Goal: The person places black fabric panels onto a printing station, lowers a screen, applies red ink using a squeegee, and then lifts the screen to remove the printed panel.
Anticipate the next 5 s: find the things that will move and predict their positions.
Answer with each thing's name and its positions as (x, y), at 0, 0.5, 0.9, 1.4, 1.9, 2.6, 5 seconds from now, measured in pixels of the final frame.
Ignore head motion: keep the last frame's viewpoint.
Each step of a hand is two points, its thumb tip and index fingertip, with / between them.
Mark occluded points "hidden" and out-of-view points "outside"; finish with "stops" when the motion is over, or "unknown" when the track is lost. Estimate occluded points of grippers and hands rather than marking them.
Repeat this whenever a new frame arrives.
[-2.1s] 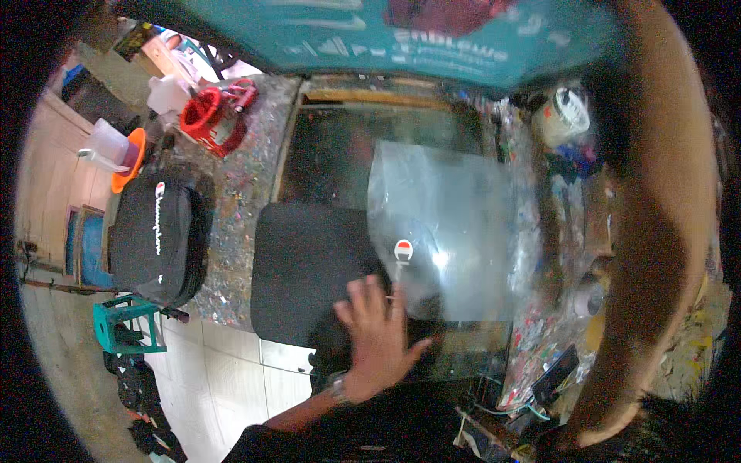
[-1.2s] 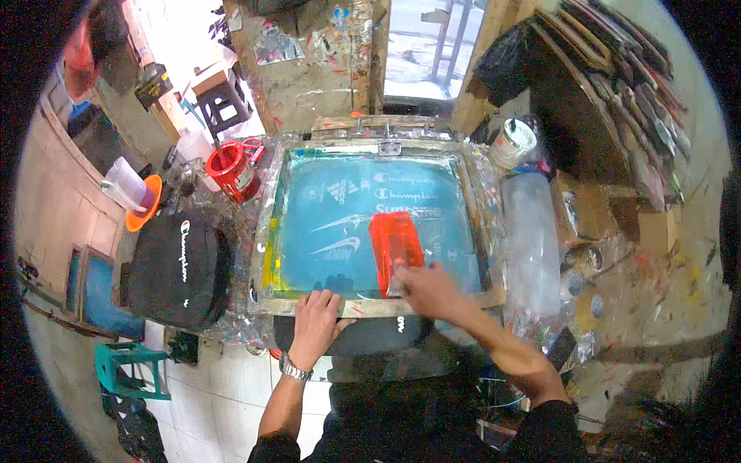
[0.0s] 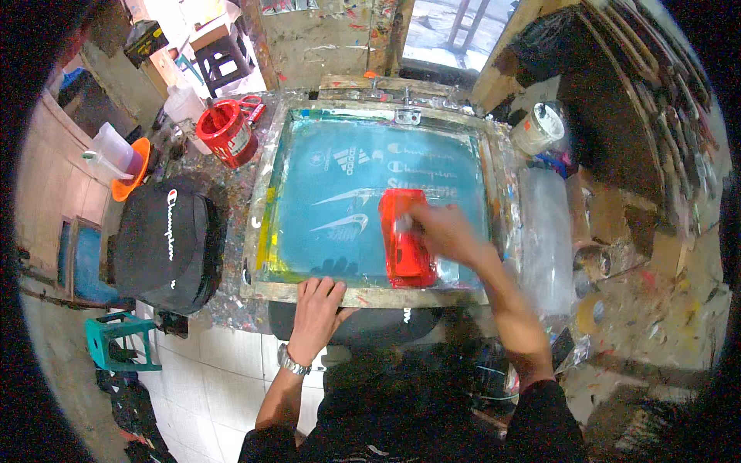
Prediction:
wooden printing screen with blue mesh: (377, 203) (378, 205) (376, 210) (360, 88) (405, 33) (396, 35) hidden
small squeegee: (405, 222) (407, 266) (406, 274) hidden hidden hidden hidden
black Champion fabric panel: (365, 325) (365, 325) (365, 325) (345, 282) (294, 209) (172, 254) (172, 254)
black Champion fabric panel: hidden hidden hidden hidden (151, 267) (183, 267) (344, 278)
translucent plastic sheet: (546, 237) (546, 237) (546, 237) (546, 237) (546, 237) hidden (435, 232)
left hand: (350, 311)/(340, 289) (351, 308)/(340, 285) (350, 307)/(331, 275) (315, 327)/(262, 322) (211, 214)/(206, 191) (215, 273)/(196, 271) (393, 342)/(366, 307)
right hand: (418, 238)/(408, 225) (419, 281)/(411, 266) (402, 282)/(416, 259) (441, 6)/(461, 3) outside outside unknown

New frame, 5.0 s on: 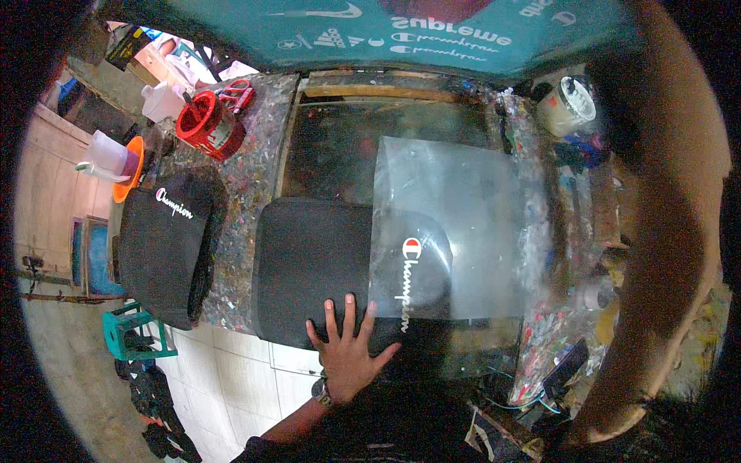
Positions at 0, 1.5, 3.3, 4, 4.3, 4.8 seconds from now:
wooden printing screen with blue mesh: hidden (371, 191) (373, 203) (398, 19) (417, 9) (447, 4)
small squeegee: hidden (418, 250) (437, 266) hidden hidden hidden
black Champion fabric panel: (347, 272) (345, 336) (345, 336) (355, 271) (362, 285) (175, 217)
translucent plastic sheet: (449, 229) (552, 241) (552, 241) (552, 241) (552, 241) hidden
left hand: (397, 346)/(370, 307) (342, 314)/(328, 290) (326, 297)/(296, 255) (303, 320)/(281, 299) (287, 289)/(274, 272) (120, 270)/(114, 258)

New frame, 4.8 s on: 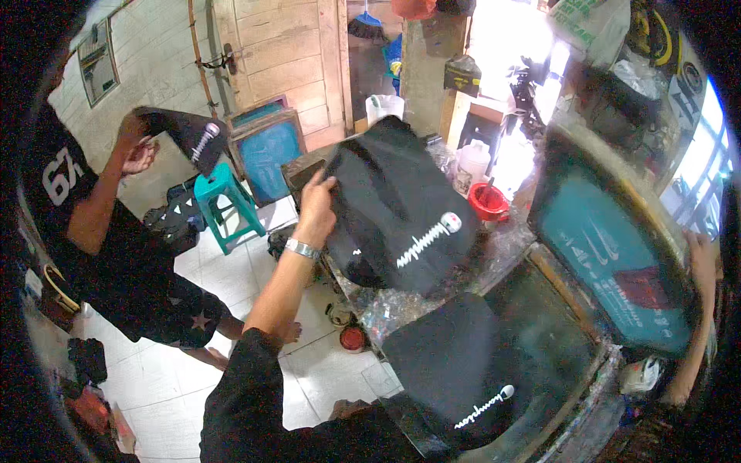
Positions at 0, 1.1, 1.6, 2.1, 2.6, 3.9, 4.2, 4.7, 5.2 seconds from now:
wooden printing screen with blue mesh: (614, 249) (622, 277) (614, 291) (604, 306) (591, 323) (525, 344) (533, 345) (609, 288) (623, 291)
black Champion fabric panel: (399, 208) (375, 212) stops
black Champion fabric panel: (452, 370) (472, 363) (470, 367) (472, 370) stops
translucent plastic sheet: hidden (550, 391) (553, 385) (595, 432) stops
left hand: (338, 179)/(338, 167) (431, 423)/(452, 391) (435, 428)/(450, 397) (450, 433)/(466, 396) (552, 326)/(587, 288) (445, 386)/(455, 367) (452, 385)/(462, 362) (510, 411)/(522, 390) (499, 355)/(511, 342)
right hand: (693, 245)/(691, 231) (687, 209)/(687, 209) unknown

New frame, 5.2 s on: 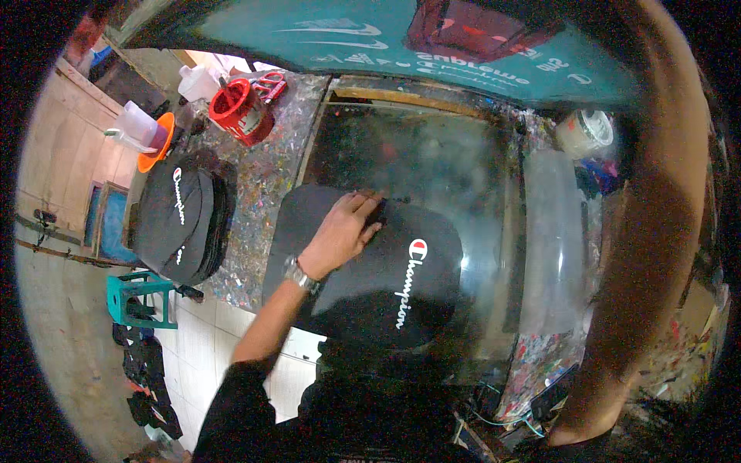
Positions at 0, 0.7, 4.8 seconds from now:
wooden printing screen with blue mesh: (428, 41) (427, 21) (455, 40)
black Champion fabric panel: (365, 269) (358, 272) (198, 212)
left hand: (378, 226)/(379, 203) (383, 252)/(382, 241) (407, 327)/(379, 279)

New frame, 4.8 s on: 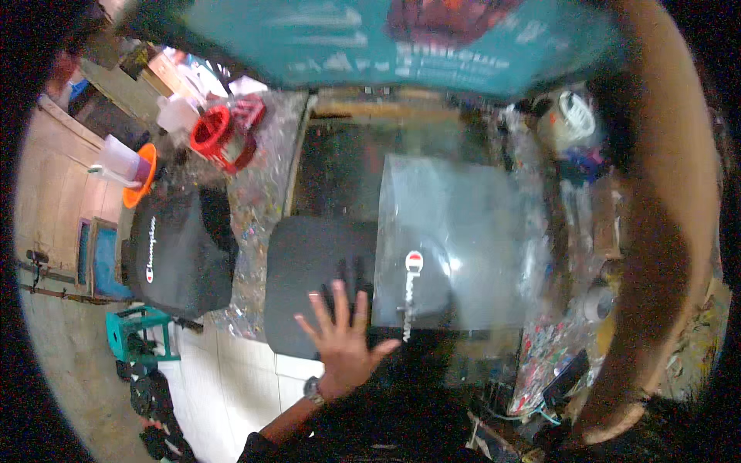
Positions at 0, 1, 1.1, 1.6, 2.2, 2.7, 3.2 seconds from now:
wooden printing screen with blue mesh: (405, 41) (401, 210) (407, 212) (388, 206) (377, 207) stops
small squeegee: hidden (400, 255) (399, 254) (419, 215) (417, 205) (426, 275) (410, 219)
left hand: (399, 341)/(364, 297) (332, 312)/(320, 287) (333, 312)/(322, 289) (351, 318)/(337, 293) (352, 325)/(342, 302) stops

